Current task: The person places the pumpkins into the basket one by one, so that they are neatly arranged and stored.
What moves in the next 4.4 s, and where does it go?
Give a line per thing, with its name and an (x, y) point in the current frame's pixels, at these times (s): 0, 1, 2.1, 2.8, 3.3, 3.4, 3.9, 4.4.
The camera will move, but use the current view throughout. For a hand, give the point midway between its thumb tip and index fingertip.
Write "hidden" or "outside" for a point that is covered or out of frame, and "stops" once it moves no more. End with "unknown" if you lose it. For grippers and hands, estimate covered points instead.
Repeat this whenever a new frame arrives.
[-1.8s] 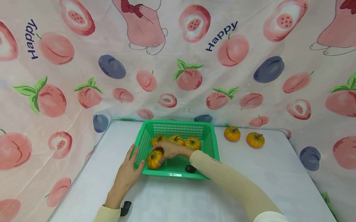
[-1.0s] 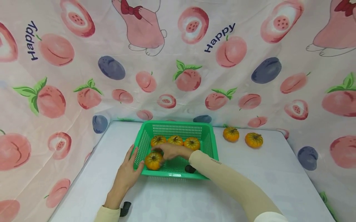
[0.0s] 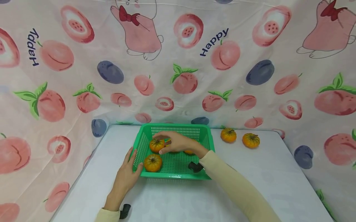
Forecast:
right hand: (156, 145) (176, 139) (204, 130) (219, 130) (232, 130) (235, 130) (248, 129) (255, 128)

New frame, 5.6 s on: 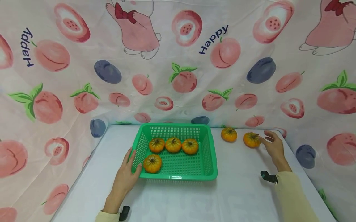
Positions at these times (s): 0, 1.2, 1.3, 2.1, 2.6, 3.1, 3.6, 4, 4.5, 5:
small orange pumpkin: (251, 140) (252, 140) (252, 140) (252, 141) (253, 138) (249, 135) (245, 135) (239, 136) (229, 138) (220, 139)
right hand: (262, 133) (256, 135) (255, 135) (254, 136) (254, 133) (252, 131) (247, 131) (241, 132) (231, 135) (223, 136)

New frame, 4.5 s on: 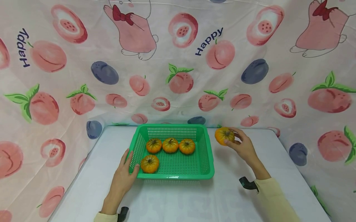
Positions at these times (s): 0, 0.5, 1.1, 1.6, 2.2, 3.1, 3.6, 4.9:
small orange pumpkin: (225, 136) (217, 137) (208, 137) (201, 139) (190, 141) (178, 144) (174, 147) (168, 159)
right hand: (227, 134) (219, 135) (210, 136) (203, 137) (191, 139) (178, 141) (174, 144) (167, 156)

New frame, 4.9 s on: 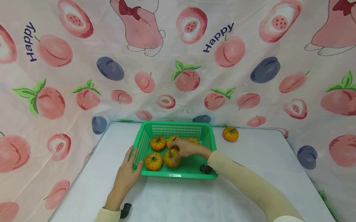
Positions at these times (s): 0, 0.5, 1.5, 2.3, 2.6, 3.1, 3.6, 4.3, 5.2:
right hand: (171, 155) (172, 157) (173, 150) (179, 145) (183, 145) (193, 140) (204, 137) (218, 135) (230, 132)

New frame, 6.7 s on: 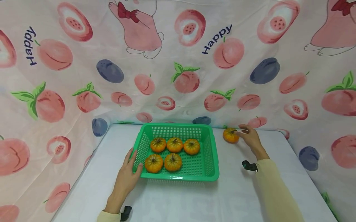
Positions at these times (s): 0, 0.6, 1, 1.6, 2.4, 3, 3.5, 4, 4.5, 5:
small orange pumpkin: (231, 136) (231, 136) (231, 136) (230, 136) (232, 137) (231, 136) (229, 135) (225, 136) (221, 137) (214, 141)
right hand: (237, 129) (236, 128) (233, 130) (232, 131) (234, 132) (233, 130) (232, 129) (228, 130) (224, 131) (216, 135)

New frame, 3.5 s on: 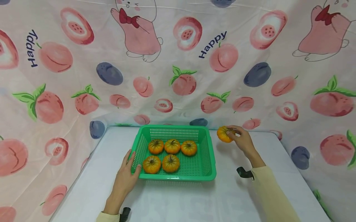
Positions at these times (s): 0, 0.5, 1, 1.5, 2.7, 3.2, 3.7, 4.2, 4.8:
small orange pumpkin: (225, 134) (222, 135) (218, 136) (211, 140) (200, 149) (193, 155) (190, 158) (188, 161) (190, 164)
right hand: (228, 130) (224, 130) (220, 131) (213, 135) (199, 146) (192, 151) (188, 153) (186, 156) (187, 159)

